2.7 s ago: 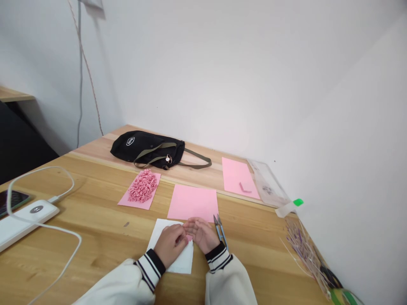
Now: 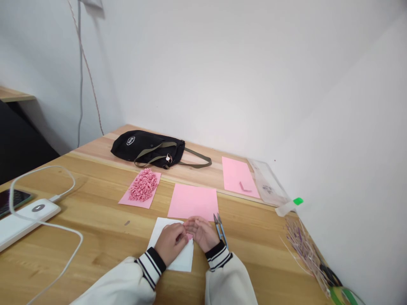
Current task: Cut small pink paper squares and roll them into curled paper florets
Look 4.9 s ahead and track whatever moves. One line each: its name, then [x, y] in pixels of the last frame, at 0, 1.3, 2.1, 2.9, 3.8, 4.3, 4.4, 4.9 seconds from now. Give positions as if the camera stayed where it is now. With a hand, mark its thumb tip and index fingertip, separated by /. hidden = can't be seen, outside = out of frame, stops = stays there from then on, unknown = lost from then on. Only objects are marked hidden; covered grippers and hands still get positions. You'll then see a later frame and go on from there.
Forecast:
small pink paper square: [189, 236] [179, 199] [193, 178] stops
left hand: [186, 236]/[183, 242] [183, 195]/[179, 200] [193, 176]/[189, 180] [194, 177]/[191, 179] [195, 178]/[192, 181] [196, 177]/[194, 177] stops
right hand: [195, 220]/[191, 221] [215, 206]/[209, 203] [201, 179]/[199, 180] stops

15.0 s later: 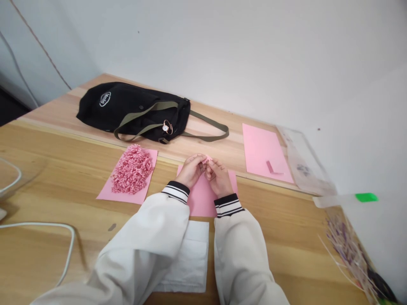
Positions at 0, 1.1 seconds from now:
right hand: [209, 162]/[209, 164] [218, 156]/[210, 164]

